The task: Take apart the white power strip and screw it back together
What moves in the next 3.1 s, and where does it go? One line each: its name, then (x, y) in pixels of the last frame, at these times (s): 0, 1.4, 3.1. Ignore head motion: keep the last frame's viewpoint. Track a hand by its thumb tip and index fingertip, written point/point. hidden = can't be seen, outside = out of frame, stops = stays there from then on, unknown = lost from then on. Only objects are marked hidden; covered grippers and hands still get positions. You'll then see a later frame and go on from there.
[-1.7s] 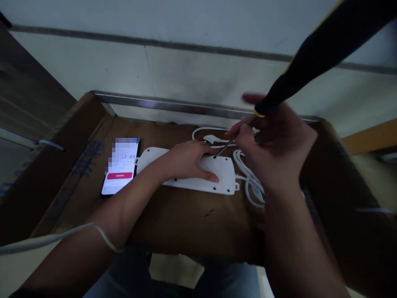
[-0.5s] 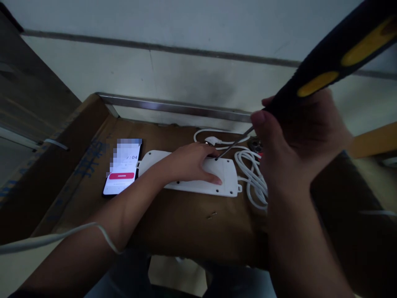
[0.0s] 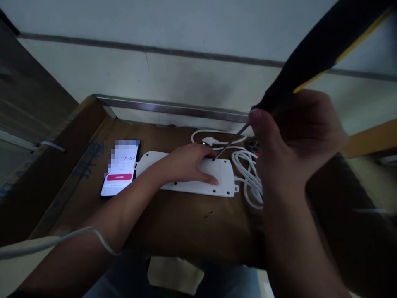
black and yellow screwdriver: (295, 76) (287, 89) (293, 65)
right hand: (250, 115)/(270, 106) (258, 115)/(277, 105) (255, 85)/(272, 89)

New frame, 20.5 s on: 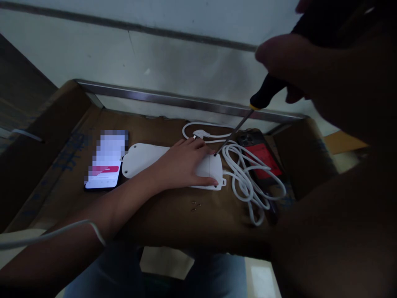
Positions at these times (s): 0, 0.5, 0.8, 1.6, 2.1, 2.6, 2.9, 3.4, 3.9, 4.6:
black and yellow screwdriver: hidden (289, 69) (290, 75) (304, 64) (308, 65) (295, 76) (281, 75) (279, 75) (293, 67) (311, 64)
left hand: (216, 184)/(214, 153) (217, 183)/(214, 153) (216, 184)/(215, 153) (216, 184)/(213, 153) (216, 184)/(212, 154) (215, 184)/(212, 154) (215, 184)/(211, 154) (215, 184)/(211, 153) (216, 184)/(212, 154) (185, 180)/(192, 148)

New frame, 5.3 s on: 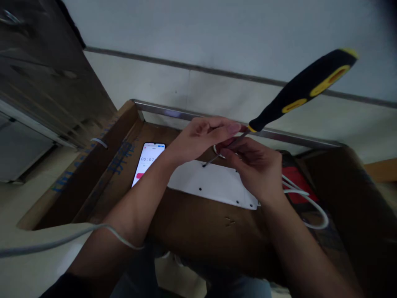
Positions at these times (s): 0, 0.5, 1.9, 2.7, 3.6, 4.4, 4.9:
black and yellow screwdriver: (279, 104) (216, 102) (231, 104) (232, 106) (245, 106) (237, 101) (244, 100)
left hand: (249, 123)/(244, 138) (238, 120)/(229, 113) (241, 135)/(221, 130) (237, 137)/(243, 134) (241, 137)/(242, 130) (238, 143)/(236, 135) (240, 144)/(226, 145)
right hand: (222, 153)/(222, 151) (203, 153)/(204, 152) (234, 86)/(245, 56) (235, 108)/(243, 41) (237, 116)/(264, 73) (215, 131)/(226, 104) (217, 134)/(235, 92)

